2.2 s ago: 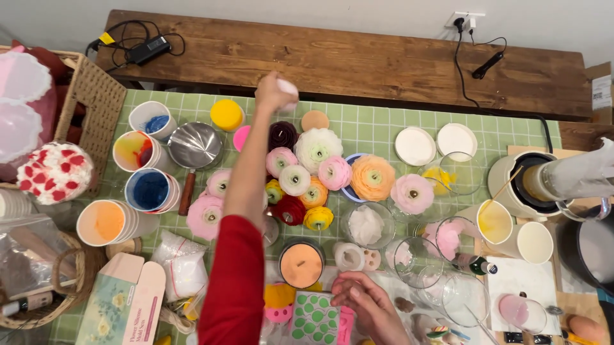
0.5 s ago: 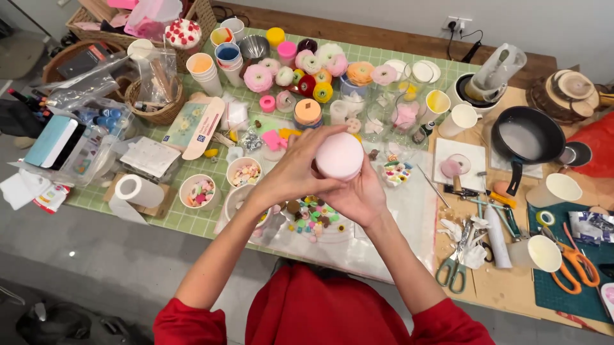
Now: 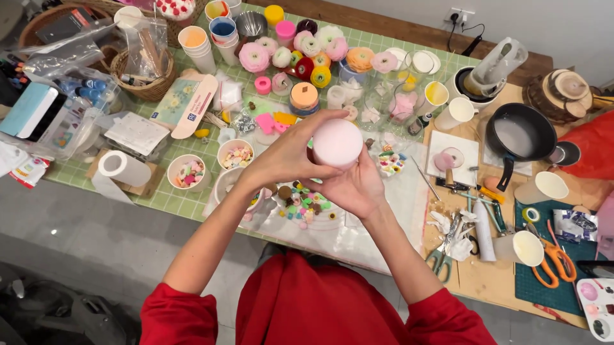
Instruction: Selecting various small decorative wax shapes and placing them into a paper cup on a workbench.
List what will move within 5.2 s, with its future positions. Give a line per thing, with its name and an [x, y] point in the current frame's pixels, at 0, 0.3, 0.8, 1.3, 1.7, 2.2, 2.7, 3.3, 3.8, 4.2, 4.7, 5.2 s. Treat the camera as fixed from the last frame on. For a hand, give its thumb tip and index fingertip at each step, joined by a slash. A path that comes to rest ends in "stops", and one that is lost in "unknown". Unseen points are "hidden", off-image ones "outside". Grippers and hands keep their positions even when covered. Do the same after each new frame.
pale whitish-pink wax disc: [338, 142] [334, 145] [335, 144] [365, 159] [360, 166] [363, 175] [355, 179] [327, 168] [267, 135] [243, 119] [258, 113] [265, 102]
left hand: [336, 174]/[346, 112] [337, 175]/[341, 114] [338, 173]/[340, 114] [372, 177]/[363, 140] [368, 178]/[354, 149] [363, 191]/[365, 154] [352, 202]/[364, 155] [324, 186]/[338, 136] [259, 149]/[274, 109] [224, 129]/[251, 99] [230, 98]/[260, 72] [268, 42]/[269, 22]
right hand: [358, 136]/[322, 127] [357, 138]/[321, 130] [346, 168]/[317, 167] [373, 203]/[361, 198] [395, 209]/[386, 204] [390, 187]/[362, 189] [373, 169]/[345, 166] [350, 160]/[322, 158] [290, 133]/[270, 132] [266, 117]/[251, 116] [272, 107]/[257, 107] [282, 97]/[262, 96]

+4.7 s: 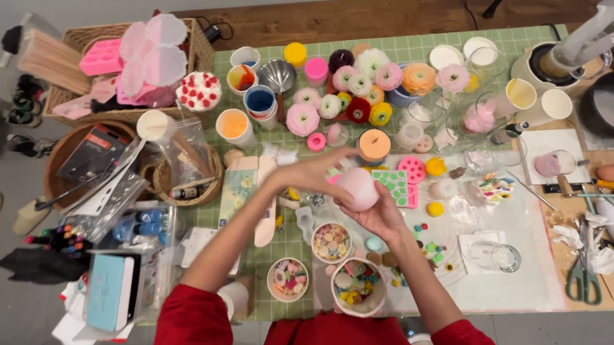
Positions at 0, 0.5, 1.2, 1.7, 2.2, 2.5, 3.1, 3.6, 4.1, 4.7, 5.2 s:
pale whitish-pink wax disc: [357, 189] [352, 168] [343, 172] [352, 170] [364, 163] [368, 145] [366, 179] [342, 173] [339, 178] [341, 178] [333, 176]
light pink wax disc: hidden hidden hidden hidden hidden hidden [372, 187] [368, 173] [384, 159] [383, 155] [380, 154]
hot pink wax disc: [316, 68] [316, 68] [315, 64] [314, 67] [312, 50] [353, 89] [358, 161] [329, 155] [334, 163] [343, 160] [332, 165]
left hand: [348, 202]/[363, 154] [311, 85]/[305, 62] [318, 79]/[311, 53] [320, 82]/[310, 57] [322, 67]/[307, 40] [345, 117]/[365, 76] [351, 197]/[387, 137] [326, 190]/[351, 131] [329, 192]/[349, 142] [348, 162]/[356, 118] [371, 184]/[403, 128]
right hand: [377, 180]/[349, 178] [371, 157]/[342, 159] [365, 161]/[337, 165] [374, 160]/[345, 162] [385, 154]/[355, 156] [395, 136]/[359, 137] [392, 162]/[354, 150] [395, 166]/[358, 163] [416, 158]/[364, 141] [417, 149]/[361, 133] [404, 142]/[346, 129]

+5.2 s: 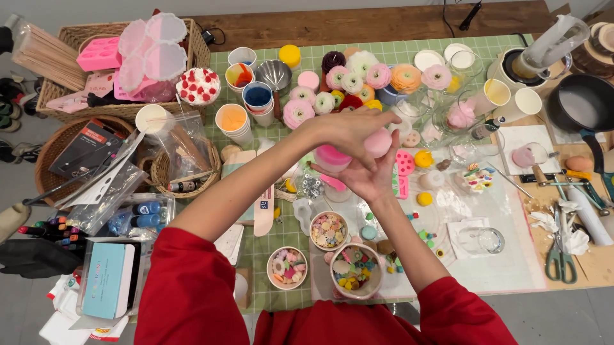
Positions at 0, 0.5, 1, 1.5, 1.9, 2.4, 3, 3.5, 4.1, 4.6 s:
pale whitish-pink wax disc: [332, 166] [343, 166] [348, 157] [349, 149] [345, 150] [361, 155] [406, 189] [456, 226] [493, 246] [488, 254]
light pink wax disc: [378, 143] [351, 56] [306, 70] [304, 75] [306, 77] [301, 72] [301, 72] [301, 72] [301, 72] hidden
hot pink wax disc: [332, 154] [346, 150] [354, 144] [355, 137] [352, 137] [368, 142] [429, 193] [453, 206] [484, 233] [492, 242]
left hand: [370, 172]/[399, 119] [354, 71]/[359, 38] [312, 82]/[304, 58] [307, 88]/[302, 66] [305, 91]/[305, 68] [365, 87]/[357, 71] [425, 216]/[454, 162] [467, 233]/[456, 175] [498, 254]/[480, 205] [495, 258]/[498, 220]
right hand: [401, 131]/[345, 121] [380, 138]/[355, 129] [368, 142]/[363, 126] [368, 134]/[361, 120] [365, 134]/[359, 119] [382, 141]/[374, 124] [442, 192]/[428, 167] [487, 194]/[446, 179] [530, 219]/[505, 208] [520, 247]/[498, 219]

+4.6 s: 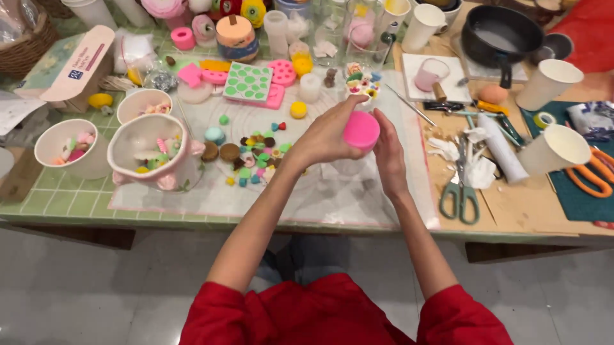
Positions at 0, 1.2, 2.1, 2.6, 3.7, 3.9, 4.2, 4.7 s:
left hand: [365, 155]/[367, 96] [358, 163]/[343, 123] [356, 164]/[338, 124] [357, 166]/[335, 120] [359, 166]/[339, 121] [357, 166]/[337, 121] [345, 160]/[323, 117] [69, 136]/[4, 117]
right hand: [392, 132]/[377, 111] [357, 144]/[382, 103] [354, 148]/[377, 104] [354, 151]/[375, 107] [354, 149]/[376, 106] [355, 150]/[381, 102] [374, 136]/[400, 101] [333, 184]/[334, 172]

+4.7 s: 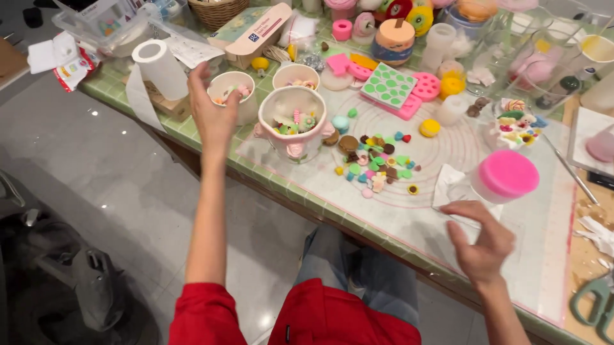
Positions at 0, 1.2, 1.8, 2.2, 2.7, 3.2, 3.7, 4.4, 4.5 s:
paper cup of pastel wax shapes: [231, 93] [423, 208] [442, 219] [435, 228] [436, 228] [435, 225] [437, 229] stops
left hand: [239, 90]/[207, 62] [423, 243]/[412, 158] [439, 259]/[455, 189] [427, 235]/[440, 205] [430, 218]/[428, 203] [427, 217]/[441, 206] [450, 240]/[448, 220] [432, 241]/[452, 229] [427, 245]/[439, 235]
right hand: [453, 217]/[460, 206] [406, 255]/[471, 211] [409, 243]/[470, 206] stops

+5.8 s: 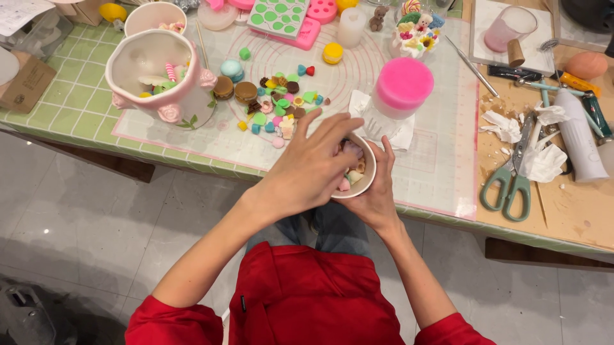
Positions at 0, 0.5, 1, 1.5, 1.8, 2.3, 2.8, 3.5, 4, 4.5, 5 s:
paper cup of pastel wax shapes: [344, 165] [340, 153] stops
small brown wax bear: [378, 19] [378, 19] [380, 15] [382, 12] [377, 16] [414, 55] [414, 62] [411, 61] [408, 56] [410, 49] outside
left hand: [340, 178]/[350, 164] [332, 17]/[337, 2] [376, 23]/[387, 11] [374, 15]/[387, 6] [368, 17]/outside [401, 58]/[437, 46] [401, 66]/[438, 50] [403, 83]/[412, 57] [404, 78]/[411, 51] [407, 71]/[411, 49] outside
right hand: [323, 187]/[358, 141] [325, 185]/[370, 136] [324, 189]/[365, 140] stops

